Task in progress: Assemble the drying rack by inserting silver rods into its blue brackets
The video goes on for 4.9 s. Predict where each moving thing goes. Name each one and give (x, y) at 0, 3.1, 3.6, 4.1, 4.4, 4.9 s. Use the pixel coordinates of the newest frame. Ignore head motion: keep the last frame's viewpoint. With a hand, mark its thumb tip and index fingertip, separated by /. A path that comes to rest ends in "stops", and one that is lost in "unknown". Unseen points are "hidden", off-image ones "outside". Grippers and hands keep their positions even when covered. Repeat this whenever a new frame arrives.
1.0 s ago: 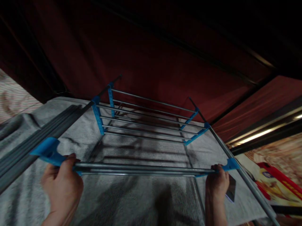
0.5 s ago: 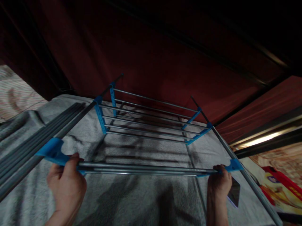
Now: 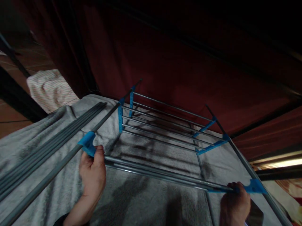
silver metal rod: hidden outside outside (179, 221) (159, 204) (152, 202)

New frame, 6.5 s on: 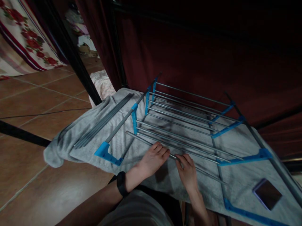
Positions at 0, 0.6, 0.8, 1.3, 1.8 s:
silver metal rod: (173, 156) (159, 153) (161, 154) (168, 155) (172, 157)
left hand: (164, 157)/(170, 153) (155, 154)/(155, 151) (154, 156)/(154, 152) (150, 154)/(151, 152) (150, 151)/(150, 149)
right hand: (178, 160)/(174, 156) (216, 171)/(229, 168) (234, 178)/(233, 173) (239, 174)/(237, 173) (237, 179)/(235, 181)

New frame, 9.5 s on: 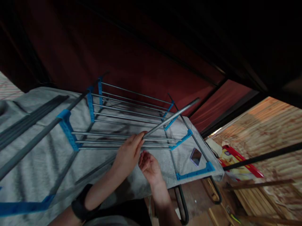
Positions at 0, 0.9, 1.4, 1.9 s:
silver metal rod: (158, 127) (127, 152) (124, 154) (128, 156)
left hand: (143, 141)/(147, 133) (129, 155)/(132, 150) (127, 157)/(125, 155) (122, 159)/(120, 158)
right hand: (145, 154)/(145, 152) (167, 142)/(170, 141) (169, 142)/(169, 143) (170, 148)/(171, 148)

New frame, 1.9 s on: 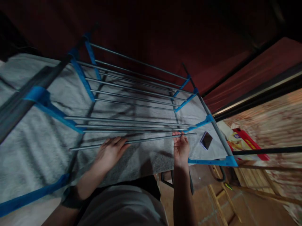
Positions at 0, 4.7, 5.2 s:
right hand: (183, 135)/(184, 134) (191, 140)/(194, 139) (194, 141)/(195, 142)

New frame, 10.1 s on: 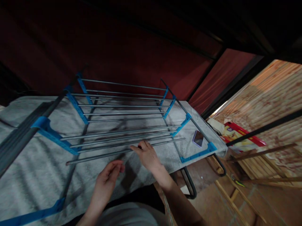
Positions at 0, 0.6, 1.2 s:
silver metal rod: (128, 150) (119, 160) (116, 161)
right hand: (138, 153)/(130, 148) (129, 161)/(125, 158) (171, 146)/(173, 140)

